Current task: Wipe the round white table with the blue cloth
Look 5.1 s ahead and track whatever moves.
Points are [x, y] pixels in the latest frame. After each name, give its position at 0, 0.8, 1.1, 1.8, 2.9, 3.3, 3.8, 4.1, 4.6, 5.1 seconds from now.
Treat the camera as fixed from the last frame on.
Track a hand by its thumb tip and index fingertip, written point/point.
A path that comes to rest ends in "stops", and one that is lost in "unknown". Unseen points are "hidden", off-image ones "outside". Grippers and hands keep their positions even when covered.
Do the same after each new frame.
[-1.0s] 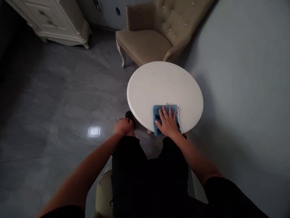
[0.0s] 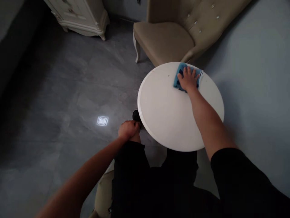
folded blue patterned cloth: [188, 78] [174, 114] [177, 75] [172, 91] [167, 66] [158, 104] [154, 104] [157, 71] [144, 97] [188, 146]
right hand: [179, 72]/[185, 69] [162, 113]/[167, 100] [167, 70]/[172, 63] [161, 87]/[166, 79] [157, 58]/[160, 58] [146, 104]/[150, 93] [141, 104]/[145, 93] [144, 65]/[149, 63] [132, 102]/[132, 93] [177, 148]/[178, 134]

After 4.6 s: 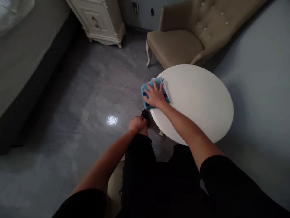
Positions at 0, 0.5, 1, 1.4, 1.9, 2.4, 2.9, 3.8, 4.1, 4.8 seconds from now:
folded blue patterned cloth: [155, 93] [194, 139] [229, 110] [207, 74] [159, 92] [204, 139] [230, 104] [157, 105] [186, 137] [226, 97]
right hand: [145, 96]/[145, 89] [184, 140]/[185, 128] [228, 103]/[236, 100] [201, 67]/[205, 65] [148, 95]/[148, 88] [195, 139]/[195, 128] [229, 98]/[236, 94] [147, 110]/[145, 102] [175, 144]/[172, 132] [227, 89]/[232, 87]

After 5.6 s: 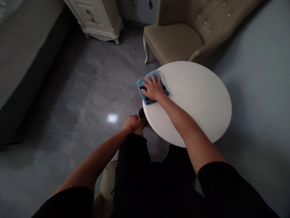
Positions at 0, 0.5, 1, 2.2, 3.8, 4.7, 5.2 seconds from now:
folded blue patterned cloth: [153, 87] [187, 139] [228, 110] [162, 123] [153, 103] [205, 92] [163, 122]
left hand: [139, 117]/[138, 120] [138, 119]/[137, 120] [142, 117]/[141, 120] [142, 118]/[140, 120] [142, 118]/[141, 119] [141, 117]/[140, 119] [145, 119]/[143, 120]
right hand: [142, 89]/[142, 81] [177, 141]/[176, 129] [227, 103]/[235, 99] [154, 130]/[148, 118] [143, 107]/[142, 95] [197, 85]/[204, 81] [154, 124]/[154, 111]

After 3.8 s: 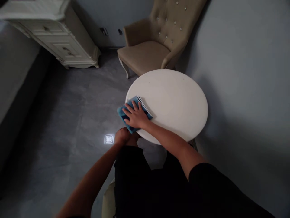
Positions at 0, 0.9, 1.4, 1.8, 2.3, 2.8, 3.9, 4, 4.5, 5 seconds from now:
folded blue patterned cloth: [135, 114] [178, 92] [147, 129] [191, 117] [152, 102] [194, 133] [144, 77] [136, 84] [151, 138] [203, 118]
right hand: [126, 120]/[122, 109] [170, 88]/[175, 83] [139, 133]/[137, 120] [181, 114]/[184, 105] [143, 101]/[147, 92] [184, 130]/[188, 119] [135, 76]/[137, 75] [126, 85]/[127, 84] [146, 147]/[137, 141] [200, 115]/[203, 107]

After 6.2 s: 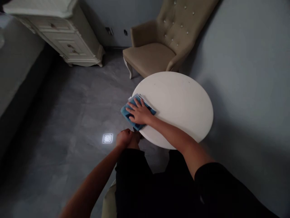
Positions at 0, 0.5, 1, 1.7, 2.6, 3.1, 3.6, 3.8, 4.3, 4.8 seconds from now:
folded blue patterned cloth: [138, 112] [196, 135] [195, 86] [136, 110] [207, 102] [166, 75] [140, 124] [163, 141] [209, 120] [187, 79]
right hand: [130, 117]/[126, 108] [188, 134]/[186, 123] [191, 79]/[196, 78] [128, 114]/[125, 109] [205, 97]/[209, 93] [160, 68]/[162, 70] [133, 131]/[128, 126] [157, 151]/[149, 141] [206, 115]/[211, 109] [182, 72]/[185, 72]

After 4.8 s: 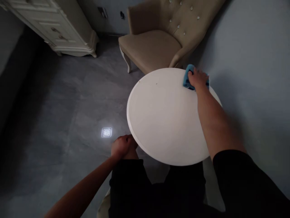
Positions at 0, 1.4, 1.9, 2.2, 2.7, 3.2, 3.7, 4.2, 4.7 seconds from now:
folded blue patterned cloth: [195, 79] [193, 96] [171, 140] [206, 120] [154, 122] [188, 163] [187, 157] [201, 179] outside
left hand: [129, 138]/[129, 141] [129, 140]/[130, 142] [132, 141]/[132, 143] [130, 141]/[130, 143] [137, 138]/[135, 139] unknown
right hand: [191, 70]/[194, 70] [185, 91]/[191, 84] [160, 141]/[161, 127] [196, 115]/[201, 106] [144, 123]/[147, 110] [199, 165]/[192, 147] [194, 177]/[196, 164] [215, 195]/[210, 178] outside/[231, 208]

